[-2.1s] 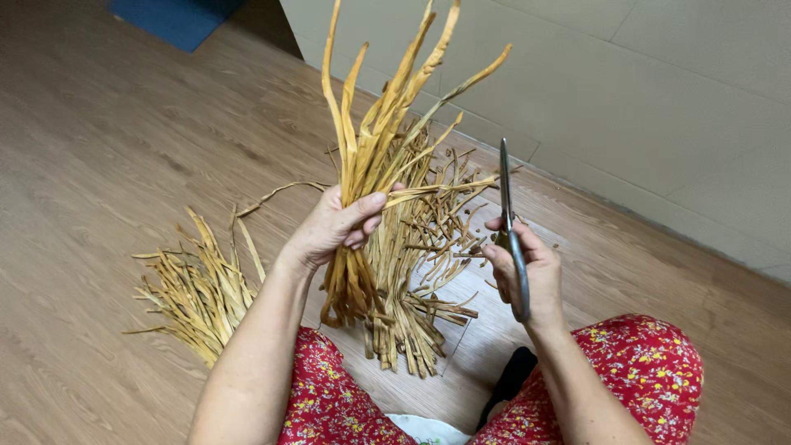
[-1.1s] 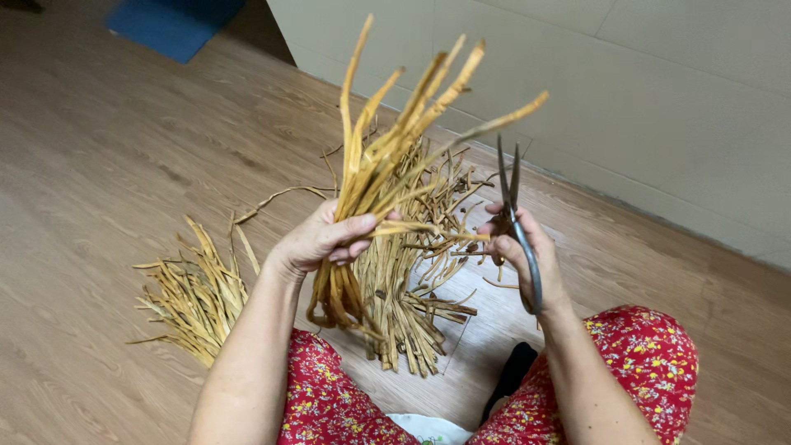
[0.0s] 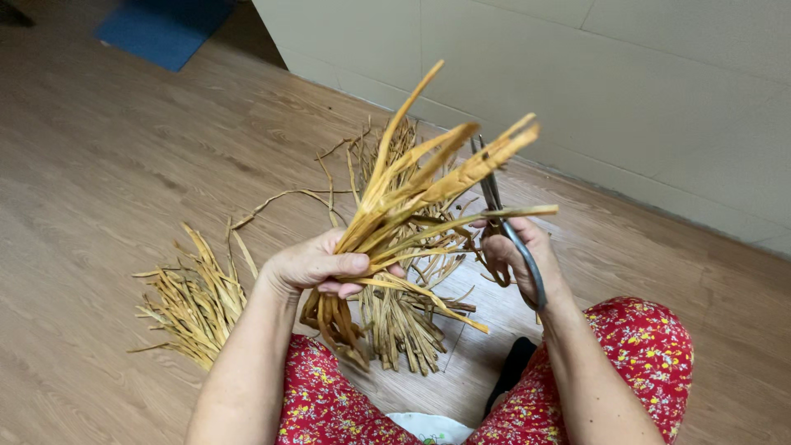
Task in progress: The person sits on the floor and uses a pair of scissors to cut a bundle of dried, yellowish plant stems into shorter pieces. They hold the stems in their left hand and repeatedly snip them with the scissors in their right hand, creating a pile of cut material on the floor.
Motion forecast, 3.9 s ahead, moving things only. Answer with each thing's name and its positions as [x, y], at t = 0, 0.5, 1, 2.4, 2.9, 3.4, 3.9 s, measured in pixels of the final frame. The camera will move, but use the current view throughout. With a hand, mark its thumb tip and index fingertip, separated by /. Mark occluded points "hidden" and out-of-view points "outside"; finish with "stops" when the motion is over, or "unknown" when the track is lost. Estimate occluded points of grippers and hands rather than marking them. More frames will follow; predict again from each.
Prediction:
metal scissors: [501, 222] [500, 223] [474, 218] [513, 230] [520, 210] [427, 255] [471, 223]
bundle of dried yellow stems: [373, 225] [348, 216] [355, 222] [404, 255] [393, 243] [307, 188] [335, 207]
left hand: [366, 264]/[394, 269] [333, 246]/[367, 251] [339, 252]/[372, 268] [396, 290]/[414, 309] [387, 270]/[405, 287] [303, 204]/[340, 212] [330, 223]/[364, 235]
right hand: [486, 240]/[478, 223] [496, 238]/[481, 232] [477, 233]/[456, 231] [494, 247]/[498, 228] [506, 225]/[505, 212] [426, 269]/[411, 260] [454, 226]/[446, 213]

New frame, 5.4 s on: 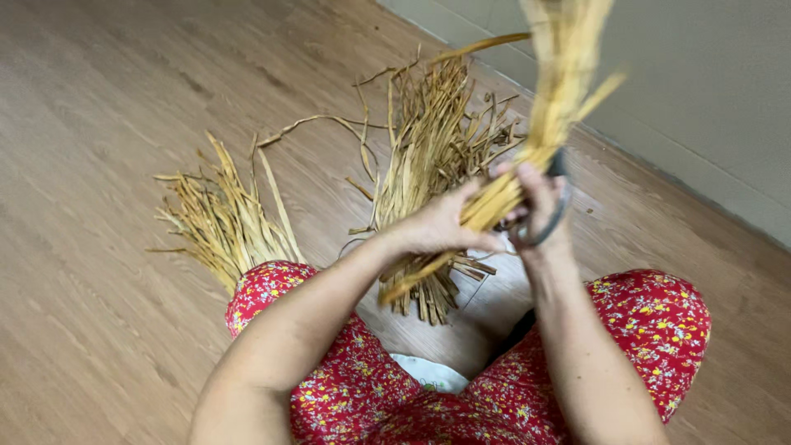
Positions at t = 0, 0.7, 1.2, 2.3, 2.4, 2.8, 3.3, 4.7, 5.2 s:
metal scissors: [554, 192] [565, 161] [567, 154] [588, 156] [587, 153] [561, 151] [562, 148] [543, 151] [473, 175]
bundle of dried yellow stems: [525, 167] [209, 182] [235, 246] hidden hidden hidden hidden hidden hidden
bundle of dried yellow stems: hidden hidden hidden hidden hidden [413, 170] [411, 175] [406, 188] [433, 157]
left hand: [497, 237]/[499, 182] [205, 95]/[202, 95] [275, 273]/[258, 276] [396, 215]/[393, 213] [405, 215]/[395, 207] [418, 220]/[397, 213] [416, 202]/[391, 194] [419, 167]/[420, 171] [434, 117]/[435, 120]
right hand: [519, 169]/[527, 147] [584, 143]/[551, 152] [585, 145]/[558, 159] [599, 154]/[572, 145] [597, 153]/[570, 145] [567, 150]/[545, 144] [567, 148]/[544, 142] [522, 153]/[524, 144] [444, 199]/[468, 163]

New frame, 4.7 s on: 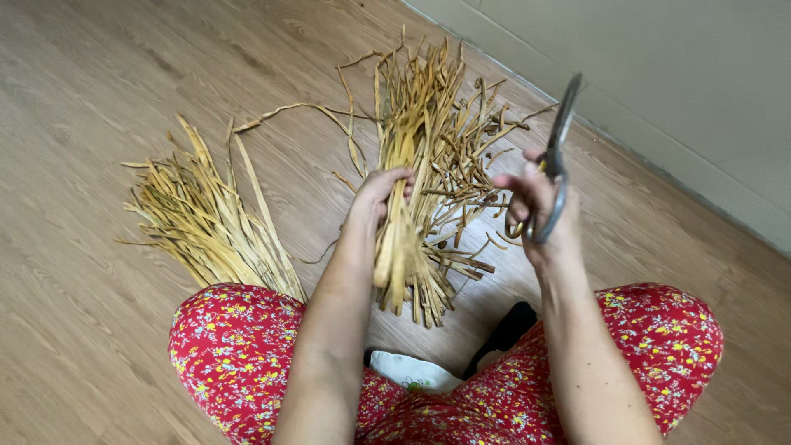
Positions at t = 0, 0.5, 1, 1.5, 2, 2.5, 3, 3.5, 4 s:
metal scissors: [550, 163] [474, 185] [512, 171] [518, 195] [518, 188] [583, 179] [598, 169] [636, 167] [567, 188]
bundle of dried yellow stems: [399, 192] [432, 164] [486, 180] [482, 214] [437, 151] [444, 170] [466, 198] [441, 168] [406, 144]
left hand: [413, 170]/[414, 174] [433, 122]/[434, 124] [436, 145]/[443, 118] [462, 202]/[495, 154] [456, 180]/[462, 168] [456, 166]/[479, 172] [478, 220]/[490, 199] [455, 188]/[461, 178] [422, 157]/[428, 146]
right hand: [529, 165]/[528, 154] [444, 210]/[469, 172] [480, 189]/[474, 176] [502, 175]/[458, 190] [514, 177]/[493, 178] [538, 189]/[566, 153] [538, 185]/[576, 150] [582, 173]/[611, 141] [518, 204]/[536, 166]

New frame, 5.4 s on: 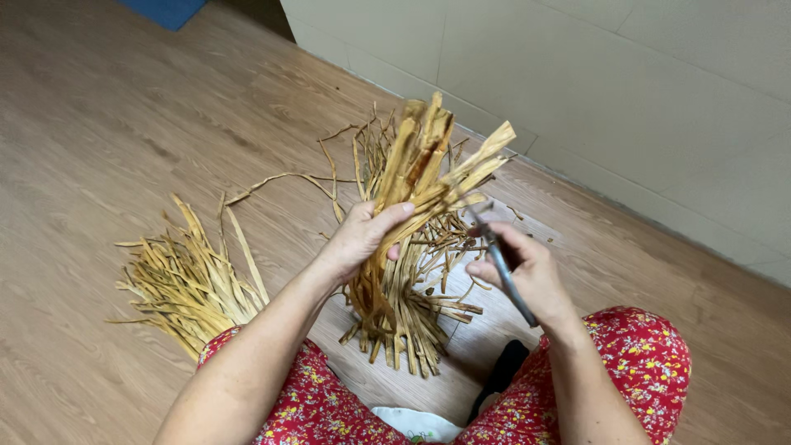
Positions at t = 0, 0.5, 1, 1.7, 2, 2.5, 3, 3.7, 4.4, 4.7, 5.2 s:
metal scissors: [492, 245] [490, 242] [492, 239] [493, 239] [553, 211] [548, 216] [511, 218] [513, 212] [594, 184] [566, 234] [458, 263]
bundle of dried yellow stems: [398, 210] [399, 211] [393, 205] [399, 211] [400, 221] [399, 223] [436, 238] [451, 234] [496, 227] [451, 236] [307, 170]
left hand: [410, 207]/[415, 222] [406, 200]/[422, 213] [397, 190]/[418, 193] [412, 208]/[425, 211] [417, 242]/[424, 226] [411, 240]/[417, 230] [441, 251]/[450, 249] [454, 242]/[461, 240] [452, 224]/[453, 254] [421, 200]/[445, 202] [289, 119]/[291, 101]
right hand: [468, 266]/[476, 234] [465, 264]/[475, 232] [469, 259]/[481, 228] [471, 258]/[482, 230] [519, 224]/[531, 199] [514, 228]/[522, 200] [474, 246]/[478, 226] [467, 241]/[478, 216] [520, 208]/[537, 194] [474, 260]/[521, 221] [415, 303]/[433, 257]

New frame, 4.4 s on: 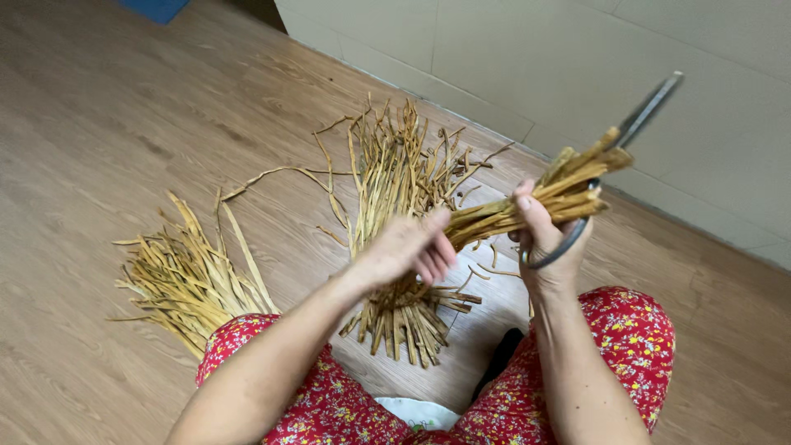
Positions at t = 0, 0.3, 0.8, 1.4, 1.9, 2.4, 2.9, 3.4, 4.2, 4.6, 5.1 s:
metal scissors: [593, 173] [564, 225] [457, 256] [400, 290] [578, 184] [467, 232] [490, 228] [500, 233] [461, 248] [480, 239] [466, 246]
bundle of dried yellow stems: [494, 219] [449, 229] [302, 165] [292, 177] [279, 185] [364, 186] [373, 188] [381, 198] [402, 201] [390, 196] [383, 198]
left hand: [450, 217]/[452, 247] [418, 193]/[443, 194] [283, 114]/[284, 95] [278, 115]/[289, 96] [270, 123]/[299, 109] [373, 190]/[404, 196] [383, 196]/[412, 201] [394, 213]/[416, 213] [414, 219]/[421, 212] [396, 203]/[405, 210] [397, 213]/[405, 203]
right hand: [518, 199]/[535, 184] [473, 253]/[519, 212] [414, 297]/[431, 250] [397, 329]/[400, 270] [540, 200]/[549, 174] [455, 260]/[459, 215] [468, 256]/[473, 220] [477, 255]/[488, 217] [445, 276]/[463, 232] [458, 269]/[471, 230] [450, 276]/[462, 231]

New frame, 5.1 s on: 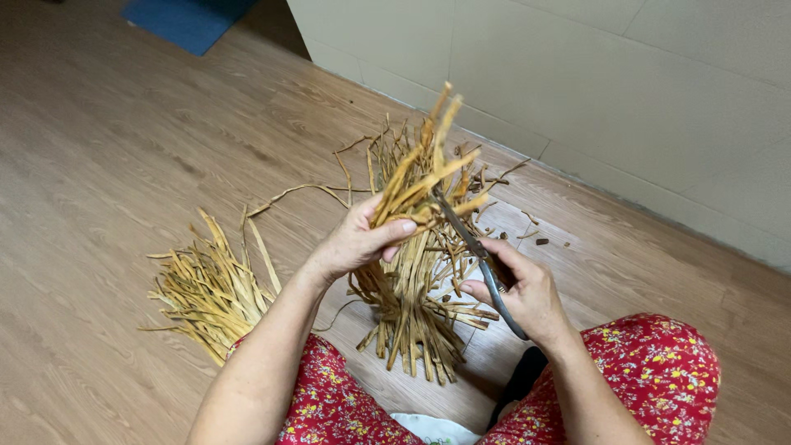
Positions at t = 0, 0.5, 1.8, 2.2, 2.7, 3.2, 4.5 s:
metal scissors: [481, 257] [495, 257] [490, 251] [511, 244] [546, 236] [514, 248] [469, 262]
bundle of dried yellow stems: [398, 210] [393, 211] [402, 222] [400, 219] [422, 238] [437, 250] [401, 204]
left hand: [412, 224]/[419, 214] [398, 210]/[414, 225] [411, 230]/[421, 216] [403, 222]/[415, 221] [427, 239]/[424, 260] [441, 256]/[452, 261] [405, 202]/[409, 226]
right hand: [464, 287]/[477, 242] [473, 288]/[481, 246] [483, 277]/[473, 253] [491, 270]/[491, 247] [500, 248]/[524, 219] [486, 256]/[509, 232] [456, 287]/[473, 253]

